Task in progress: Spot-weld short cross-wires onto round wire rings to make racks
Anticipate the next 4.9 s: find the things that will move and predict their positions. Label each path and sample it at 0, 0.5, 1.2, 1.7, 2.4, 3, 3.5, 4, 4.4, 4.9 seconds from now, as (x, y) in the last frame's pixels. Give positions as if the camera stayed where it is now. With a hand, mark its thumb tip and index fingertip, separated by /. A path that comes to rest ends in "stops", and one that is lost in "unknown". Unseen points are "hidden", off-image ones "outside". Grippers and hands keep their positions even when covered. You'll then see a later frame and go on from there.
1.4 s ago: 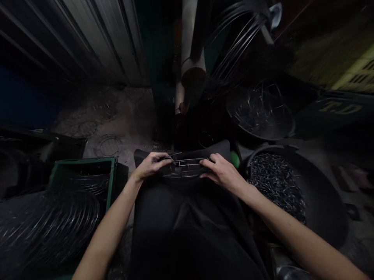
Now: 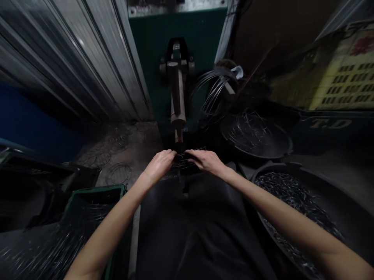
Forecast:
round wire rack: (182, 163) (179, 155) (174, 153) (181, 151) (177, 153) (173, 151) (176, 154) (184, 155) (177, 155) (175, 151)
left hand: (174, 160)/(176, 159) (174, 154)/(175, 150) (173, 146)/(173, 143) (170, 147)/(170, 143) (175, 149)/(176, 146) (175, 145)/(171, 134) (176, 144)/(172, 131) (172, 149)/(167, 139) (175, 151)/(177, 147) (174, 145)/(174, 142)
right hand: (189, 160)/(184, 152) (188, 151)/(183, 145) (185, 141)/(181, 137) (202, 146)/(200, 147) (186, 147)/(184, 143) (184, 142)/(182, 138) (188, 141)/(187, 135) (198, 148)/(196, 148) (187, 149)/(185, 141) (184, 142)/(182, 138)

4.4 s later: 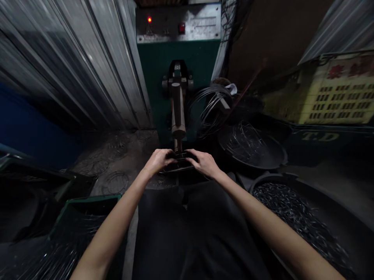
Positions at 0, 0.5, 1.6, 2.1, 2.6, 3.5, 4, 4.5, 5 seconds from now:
right hand: (188, 158)/(186, 151) (184, 151)/(183, 147) (188, 157)/(188, 158) (186, 151)/(186, 153) (194, 149)/(193, 146) (187, 154)/(187, 155) (184, 151)/(184, 151) (203, 154)/(201, 155) (188, 156)/(184, 154)

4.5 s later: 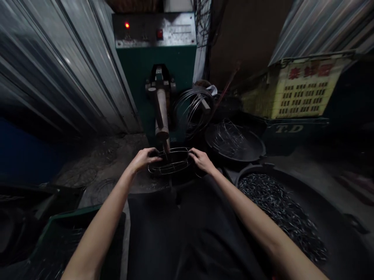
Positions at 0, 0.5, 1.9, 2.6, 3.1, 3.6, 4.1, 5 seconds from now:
left hand: (161, 159)/(159, 155) (165, 159)/(165, 155) (163, 158)/(159, 150) (163, 156)/(163, 153) (163, 155)/(162, 153) (152, 161)/(151, 156) (163, 164)/(163, 158) (161, 163)/(162, 158)
right hand: (190, 153)/(188, 154) (174, 156)/(172, 154) (181, 155)/(180, 156) (172, 153)/(172, 153) (181, 147)/(180, 146) (181, 155)/(179, 153) (190, 147)/(187, 143) (178, 154)/(175, 155)

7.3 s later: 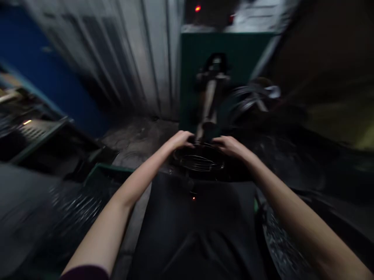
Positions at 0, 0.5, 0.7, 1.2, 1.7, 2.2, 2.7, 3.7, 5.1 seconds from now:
round wire rack: (198, 159) (161, 152) (136, 152) (128, 152) hidden hidden hidden hidden hidden
round wire grate with spokes: hidden hidden hidden hidden hidden hidden (285, 149) (201, 195) (195, 161)
left hand: (195, 149)/(196, 144) (156, 152)/(158, 147) (140, 150)/(140, 150) (166, 161)/(165, 154) (185, 184)/(186, 178) (179, 182)/(178, 176) (180, 182)/(180, 177) (186, 196)/(187, 183) (181, 155)/(178, 139)

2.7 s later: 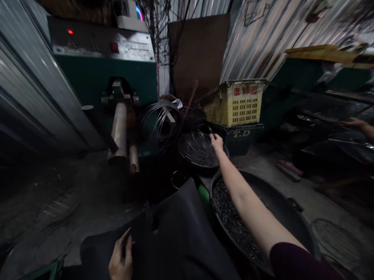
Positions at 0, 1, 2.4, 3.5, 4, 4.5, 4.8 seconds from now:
round wire grate with spokes: (202, 146) (156, 242) (116, 221) (115, 214) (108, 212) (108, 213) (110, 218)
large wire ring: hidden hidden (114, 213) (115, 220) (107, 216) (104, 215) (110, 224)
left hand: (129, 240)/(128, 231) (139, 259)/(133, 240) (84, 231)/(79, 203) (105, 201)/(109, 186) (97, 200)/(102, 185) (106, 200)/(108, 200) (109, 209)/(106, 210)
right hand: (210, 134)/(210, 136) (161, 146)/(156, 145) (156, 215)/(154, 211) (141, 168)/(144, 169) (134, 166)/(138, 167) (149, 176)/(144, 168) (147, 175)/(144, 170)

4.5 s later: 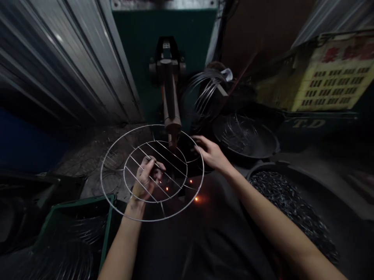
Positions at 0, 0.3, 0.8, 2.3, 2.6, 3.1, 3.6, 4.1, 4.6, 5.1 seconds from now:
round wire grate with spokes: (155, 172) (157, 176) (152, 174) (152, 175) (152, 174) (153, 174) (152, 173) (155, 181) (152, 172) (148, 167)
large wire ring: (153, 173) (157, 181) (152, 177) (150, 180) (149, 180) (149, 179) (151, 178) (157, 183) (152, 173) (148, 167)
left hand: (155, 161)/(155, 162) (158, 169)/(154, 170) (150, 165)/(147, 167) (146, 166)/(150, 168) (145, 166)/(149, 167) (144, 165)/(149, 166) (144, 164)/(147, 166) (152, 169)/(151, 171) (154, 163)/(148, 163) (151, 161)/(147, 163)
right hand: (192, 149)/(187, 141) (190, 147)/(186, 143) (184, 143)/(185, 142) (179, 152)/(181, 149) (181, 154)/(182, 149) (181, 156)/(182, 149) (189, 162)/(186, 148) (191, 160)/(194, 159) (185, 145)/(188, 147) (178, 139)/(182, 142)

